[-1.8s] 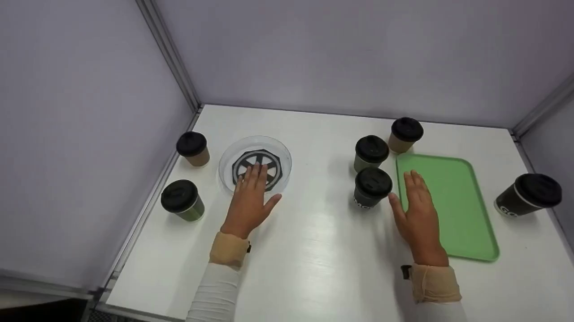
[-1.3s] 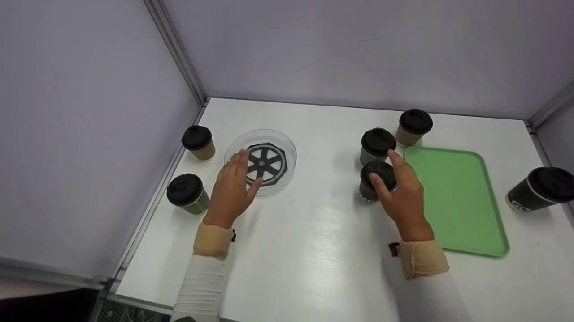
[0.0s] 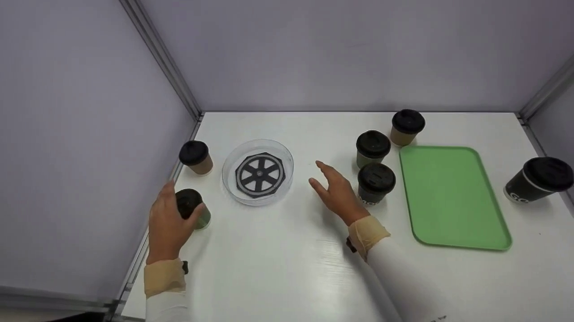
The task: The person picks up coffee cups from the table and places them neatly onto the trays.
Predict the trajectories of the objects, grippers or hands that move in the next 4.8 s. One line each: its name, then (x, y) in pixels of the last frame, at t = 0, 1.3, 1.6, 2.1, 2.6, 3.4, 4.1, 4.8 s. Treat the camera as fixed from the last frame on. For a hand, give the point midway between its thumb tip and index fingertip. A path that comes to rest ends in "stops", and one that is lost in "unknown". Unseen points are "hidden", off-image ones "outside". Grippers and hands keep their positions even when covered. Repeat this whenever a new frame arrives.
green coffee cup with black lid: (193, 207) (193, 207) (190, 207) (189, 205) (191, 190) (211, 176) (223, 173) (235, 174)
left hand: (191, 192) (188, 200) (187, 202) (190, 200) (194, 185) (218, 172) (227, 170) (241, 172)
right hand: (314, 169) (294, 172) (293, 174) stops

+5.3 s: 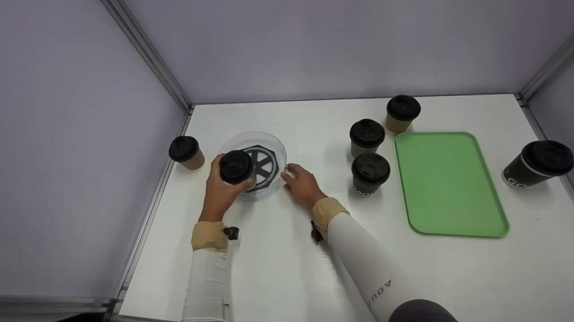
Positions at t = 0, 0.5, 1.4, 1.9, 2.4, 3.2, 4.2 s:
left hand: (240, 166) (245, 166) (244, 165) (242, 165) (220, 169) (220, 174) (219, 176)
right hand: (285, 168) (286, 168) (286, 167) (286, 167) (285, 168) (286, 167) (290, 149)

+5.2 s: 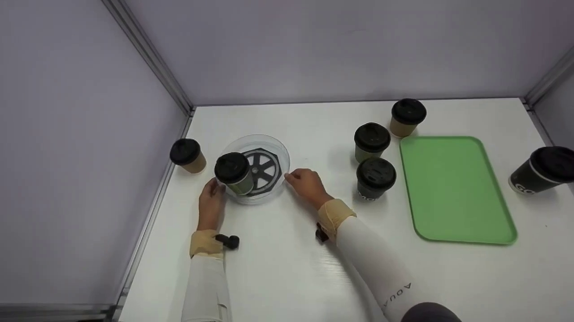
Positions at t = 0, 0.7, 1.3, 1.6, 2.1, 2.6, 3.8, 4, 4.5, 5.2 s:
right hand: (288, 176) (276, 193) (266, 199) (279, 179) (293, 160) (289, 171) (277, 193) (271, 197) (265, 202) (291, 163)

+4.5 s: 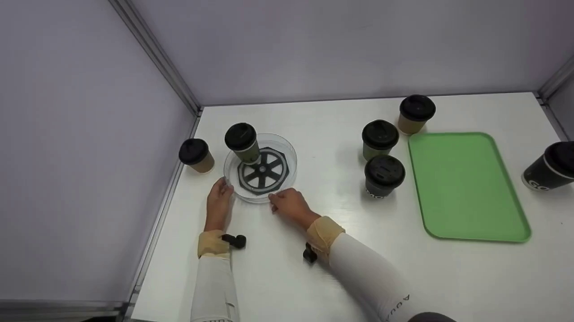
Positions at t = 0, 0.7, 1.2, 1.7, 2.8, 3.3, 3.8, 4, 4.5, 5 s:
right hand: (273, 200) (299, 162) (300, 158) (296, 162) (293, 176) (291, 180) (291, 181) (293, 178) (297, 164) (296, 161)

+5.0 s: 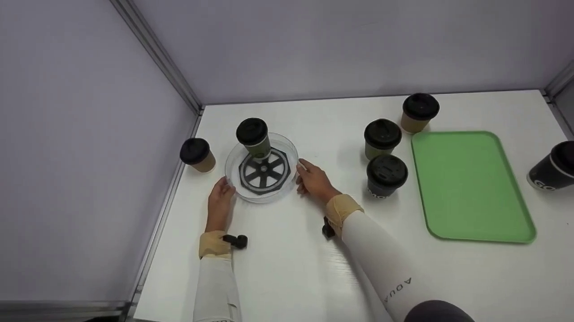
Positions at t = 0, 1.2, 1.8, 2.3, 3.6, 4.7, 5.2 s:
left hand: (231, 180) (230, 180) (207, 175) (189, 158) (194, 143) (189, 149) (189, 145)

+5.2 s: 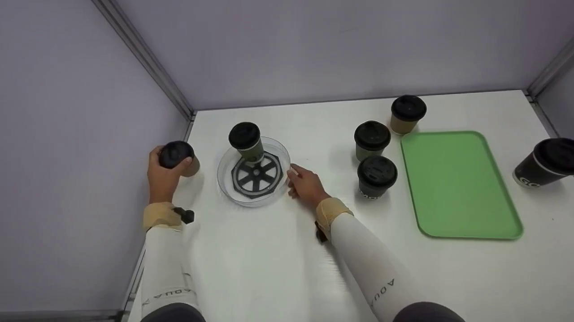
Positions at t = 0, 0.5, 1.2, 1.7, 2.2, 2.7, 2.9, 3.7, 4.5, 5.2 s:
brown coffee cup with black lid: (180, 158) (190, 158) (205, 163) (218, 166) (230, 171) (239, 175) (241, 176) (243, 179) stops
left hand: (181, 151) (193, 152) (208, 156) (221, 160) (235, 165) (242, 169) (245, 169) (247, 172) stops

